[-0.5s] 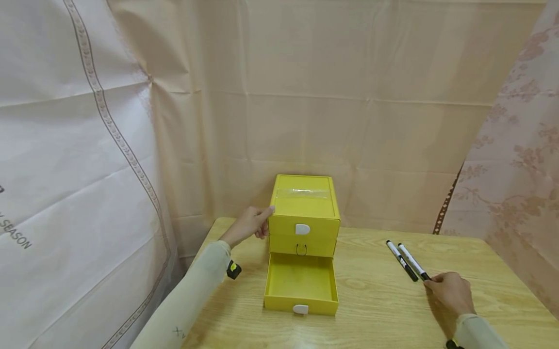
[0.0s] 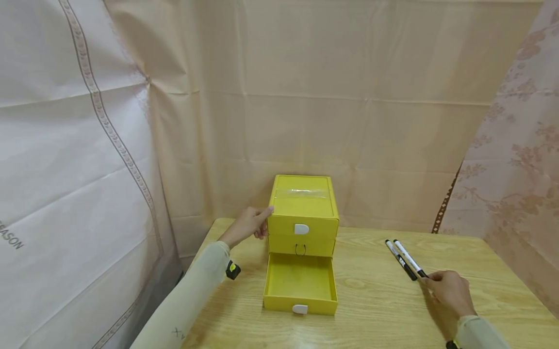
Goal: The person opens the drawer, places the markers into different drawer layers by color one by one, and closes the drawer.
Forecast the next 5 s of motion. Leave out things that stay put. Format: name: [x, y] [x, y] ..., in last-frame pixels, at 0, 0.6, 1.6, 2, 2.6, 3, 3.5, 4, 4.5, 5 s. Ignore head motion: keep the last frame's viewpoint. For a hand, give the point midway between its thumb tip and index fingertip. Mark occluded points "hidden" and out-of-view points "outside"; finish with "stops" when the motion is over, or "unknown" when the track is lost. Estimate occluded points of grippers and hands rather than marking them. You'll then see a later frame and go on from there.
white marker with black cap: [411, 260] [401, 259] [384, 264] [378, 266] [370, 269] [364, 270] [357, 272] [353, 274] [346, 274] [340, 273]
right hand: [424, 280] [416, 279] [402, 281] [395, 283] [390, 286] [385, 288] [378, 290] [373, 291] [366, 290] [360, 288]

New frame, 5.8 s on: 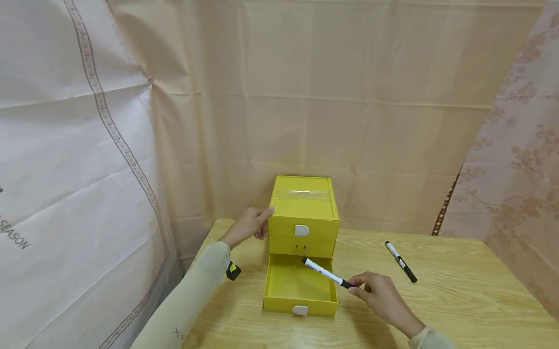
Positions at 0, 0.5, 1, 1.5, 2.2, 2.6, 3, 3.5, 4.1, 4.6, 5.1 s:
white marker with black cap: [328, 274] [324, 277] [318, 283] [312, 293] [307, 300] [306, 280] [302, 298] stops
right hand: [348, 288] [343, 289] [339, 292] [336, 294] [331, 294] [335, 291] [346, 288] [367, 280] [390, 274] [403, 275] [406, 274]

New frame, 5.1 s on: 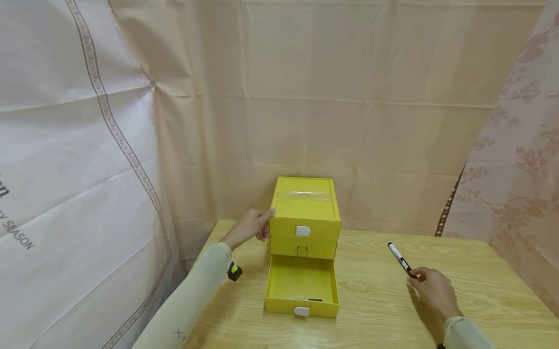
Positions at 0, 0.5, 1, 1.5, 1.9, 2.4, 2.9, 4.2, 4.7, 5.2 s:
half-black, half-white marker: [404, 263] [407, 262] [407, 261] [407, 261] [405, 261] [402, 260] [398, 259] [384, 261] [379, 263] [374, 266]
right hand: [409, 276] [414, 275] [420, 275] [419, 279] [418, 279] [416, 279] [412, 277] [400, 277] [396, 280] [391, 283]

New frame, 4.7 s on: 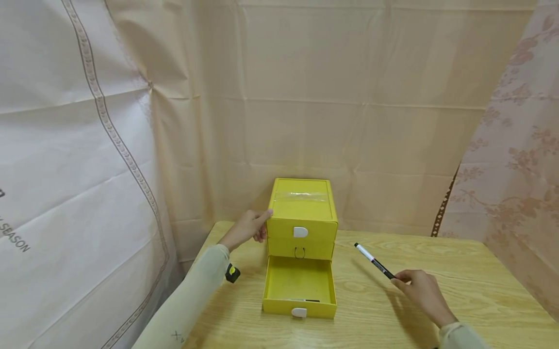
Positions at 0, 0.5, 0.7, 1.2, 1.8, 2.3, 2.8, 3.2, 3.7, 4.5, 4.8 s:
half-black, half-white marker: [376, 263] [371, 266] [368, 266] [363, 268] [356, 271] [350, 272] [346, 273] [342, 273] [337, 273] [328, 274] [323, 275]
right hand: [393, 280] [388, 282] [387, 284] [383, 287] [377, 289] [372, 289] [368, 290] [364, 290] [358, 288] [350, 289] [345, 289]

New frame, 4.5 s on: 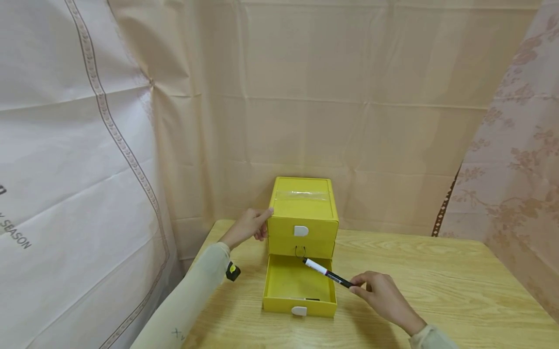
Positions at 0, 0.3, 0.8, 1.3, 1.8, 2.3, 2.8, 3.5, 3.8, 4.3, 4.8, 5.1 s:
half-black, half-white marker: [328, 273] [323, 275] [318, 276] [313, 280] [312, 284] [306, 286] [302, 294] [305, 298] stops
right hand: [350, 288] [345, 288] [340, 290] [335, 292] [334, 295] [329, 296] [325, 297] [330, 294] [331, 301] [328, 315] [321, 322] [318, 323]

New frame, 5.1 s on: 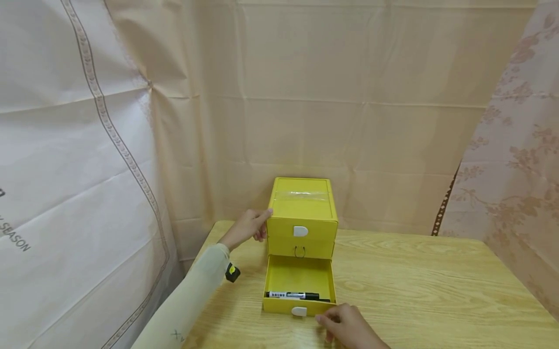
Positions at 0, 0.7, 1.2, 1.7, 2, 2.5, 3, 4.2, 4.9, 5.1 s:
yellow drawer with white handle: [300, 290] [300, 290] [300, 290] [299, 288] [300, 289] [299, 289] [299, 284] [300, 271] [300, 267] [299, 266]
right hand: [317, 323] [313, 319] [307, 316] [305, 314] [304, 314] [304, 313] [303, 307] [303, 288] [303, 277] [303, 274]

